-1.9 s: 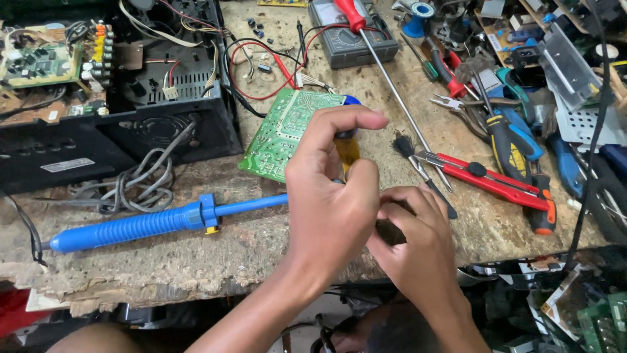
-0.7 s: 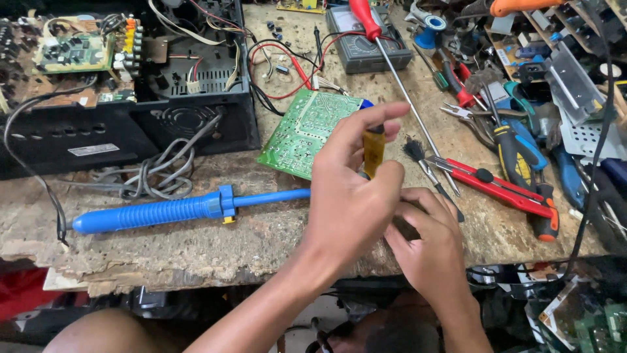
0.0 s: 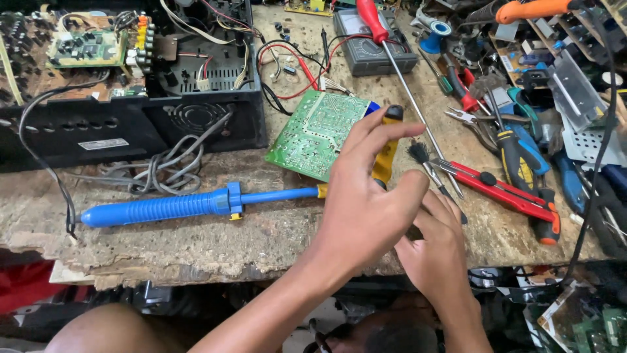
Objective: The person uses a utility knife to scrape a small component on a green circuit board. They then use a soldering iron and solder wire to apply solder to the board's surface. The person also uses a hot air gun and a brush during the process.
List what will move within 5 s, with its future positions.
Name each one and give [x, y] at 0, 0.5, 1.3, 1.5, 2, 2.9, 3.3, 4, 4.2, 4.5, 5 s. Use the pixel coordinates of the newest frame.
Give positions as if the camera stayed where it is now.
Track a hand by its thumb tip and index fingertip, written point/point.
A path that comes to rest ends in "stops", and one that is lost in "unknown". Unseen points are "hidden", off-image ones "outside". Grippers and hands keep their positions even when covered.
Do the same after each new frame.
yellow and black pliers: [386, 157] [387, 136] [306, 158] [283, 144] [236, 119] [314, 200] [354, 224] [468, 144] [466, 139] stops
small black electronic component: hidden hidden [387, 183] [372, 164] hidden hidden hidden hidden hidden hidden hidden
small black brush: [434, 177] [434, 177] [434, 177] [434, 177] [434, 177] [434, 177] [434, 177] [434, 177] [434, 177] [429, 177] [377, 63]
left hand: [408, 177]/[424, 135] [395, 177]/[418, 88] [275, 190]/[307, 106] [230, 173]/[252, 78] [167, 139]/[160, 36] [281, 169]/[281, 183] [342, 215]/[329, 203] [305, 182]/[264, 141] [305, 168]/[261, 164] [310, 183]/[272, 148] [312, 191]/[280, 141]
right hand: [394, 222]/[393, 206] [399, 217]/[402, 199] [395, 190]/[397, 193] [383, 165]/[385, 172] [306, 27]/[307, 32] [335, 233]/[344, 172] [368, 249]/[384, 200] [466, 165]/[483, 145] [438, 204]/[451, 205] [446, 204]/[449, 199] [389, 49]/[395, 48]

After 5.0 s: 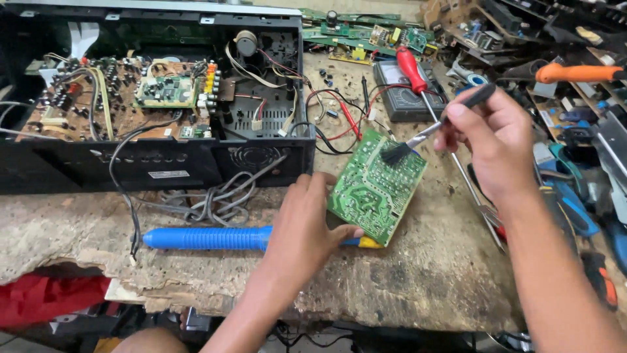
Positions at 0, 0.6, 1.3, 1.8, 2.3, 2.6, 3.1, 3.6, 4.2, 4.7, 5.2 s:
green circuit board: [377, 186] [378, 181] [377, 186] [381, 186] [383, 179] [381, 154] [393, 143] [386, 150] [384, 167] stops
small black brush: [437, 126] [443, 146] [442, 155] [396, 183] [468, 140] [443, 166] stops
blue desoldering pump: [257, 238] [257, 238] [257, 238] [257, 238] [257, 238] [257, 238] [257, 238] [257, 238] [257, 238] [260, 235] [280, 243]
left hand: [362, 235]/[334, 186] [364, 230]/[335, 192] [377, 231]/[339, 199] [375, 233]/[338, 198] [386, 220]/[342, 191] [382, 181]/[346, 160] [368, 190]/[354, 152] [345, 185]/[345, 162] [324, 243]/[315, 215] [244, 250]/[267, 232] [285, 267]/[299, 225]
right hand: [449, 114]/[454, 112] [439, 148]/[442, 145] [440, 157]/[433, 156] [407, 172]/[399, 174] [454, 160]/[453, 135] [398, 188]/[397, 159] [407, 150]/[413, 134] [403, 178]/[405, 154] [413, 177]/[412, 159] [470, 125]/[468, 124] [547, 232]/[547, 215]

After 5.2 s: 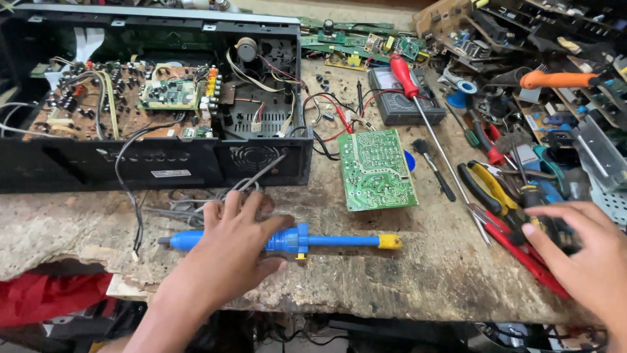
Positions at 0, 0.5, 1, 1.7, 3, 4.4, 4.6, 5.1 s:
blue desoldering pump: [279, 240] [293, 240] [304, 235] [252, 238] stops
blue solder wire spool: [409, 161] [409, 161] [409, 161] [377, 201] [351, 224] [333, 189] [339, 186] [342, 189]
orange soldering iron: [532, 79] [532, 79] [532, 79] [532, 79] [532, 79] [569, 134] [483, 220] [441, 242]
left hand: [284, 262]/[297, 222] [328, 255]/[322, 223] [341, 244]/[338, 218] [385, 235]/[372, 182] [388, 249]/[364, 218] [344, 202]/[347, 192] [346, 201]/[351, 180] [340, 202]/[347, 186]
right hand: [529, 227]/[529, 212] [547, 255]/[545, 235] [430, 187]/[423, 146] [396, 212]/[387, 168] [401, 239]/[398, 232] [563, 175]/[538, 162] [502, 235]/[513, 238] [453, 252]/[461, 256]

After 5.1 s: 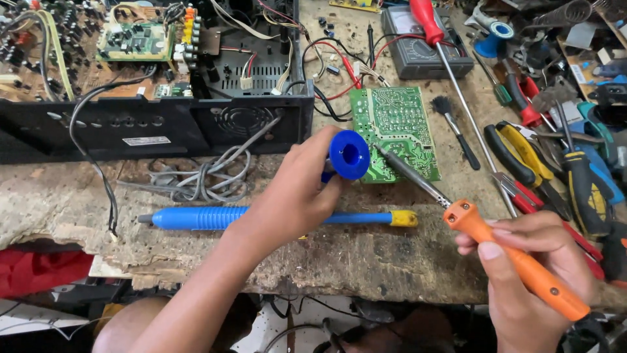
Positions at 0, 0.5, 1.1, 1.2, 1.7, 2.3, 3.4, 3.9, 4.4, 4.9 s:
orange soldering iron: [463, 218] [460, 215] [452, 220] [452, 219] [446, 222] stops
left hand: [347, 175]/[356, 154] [343, 176]/[359, 153] [346, 177]/[355, 161] [344, 175]/[354, 165] [343, 177]/[352, 166] [340, 179]/[350, 168] [338, 179]/[348, 169] [341, 179]/[349, 168] stops
right hand: [487, 238]/[496, 242] [485, 235]/[496, 239] [480, 243]/[492, 245] [480, 241]/[491, 244] [474, 242]/[485, 244] [474, 247]/[483, 245] [473, 242]/[485, 238] [471, 242]/[483, 242] [470, 246]/[478, 241] [470, 248]/[478, 241]

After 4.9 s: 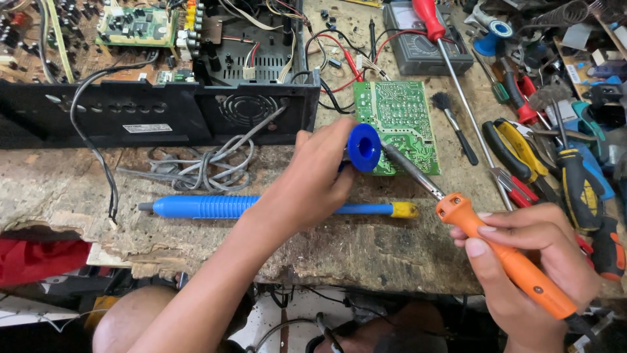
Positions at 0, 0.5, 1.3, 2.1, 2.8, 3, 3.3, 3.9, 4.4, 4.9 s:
blue solder wire spool: [362, 148] [349, 143] [406, 249] [317, 174] [332, 153] [332, 154] [337, 154] stops
orange soldering iron: [456, 210] [455, 212] [496, 203] [529, 206] [431, 222] stops
left hand: [343, 168]/[359, 156] [344, 162]/[351, 150] [413, 273]/[407, 252] [342, 197]/[343, 177] [329, 176]/[328, 160] [328, 174]/[329, 157] [329, 172]/[333, 157] [338, 171]/[338, 156] [339, 172]/[338, 156] [333, 171]/[335, 156]
right hand: [474, 237]/[482, 231] [471, 239]/[481, 237] [449, 259]/[452, 246] [525, 253]/[513, 236] [448, 253]/[459, 254] [447, 249]/[456, 251] [448, 250]/[460, 250] [456, 243]/[467, 246] [449, 245]/[459, 247] [446, 245]/[458, 248]

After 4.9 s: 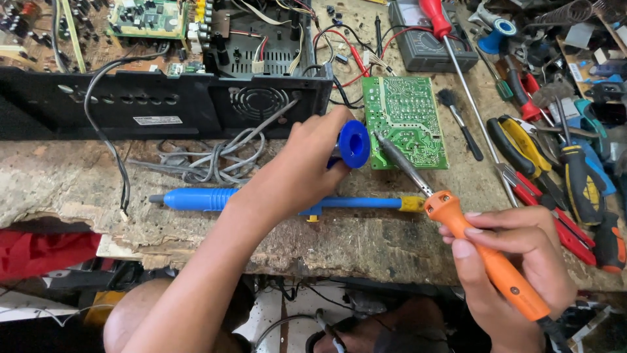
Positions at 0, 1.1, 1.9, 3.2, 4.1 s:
blue solder wire spool: [353, 144] [355, 143] [355, 144] [404, 229] [352, 150]
orange soldering iron: [444, 208] [440, 209] [456, 207] [484, 196] [453, 212]
left hand: [347, 162]/[349, 147] [350, 161]/[353, 142] [350, 164]/[359, 137] [415, 263]/[415, 230] [339, 171]/[342, 167]
right hand: [461, 234]/[473, 237] [456, 238]/[467, 237] [475, 240]/[482, 234] [439, 246]/[445, 235] [473, 243]/[473, 237]

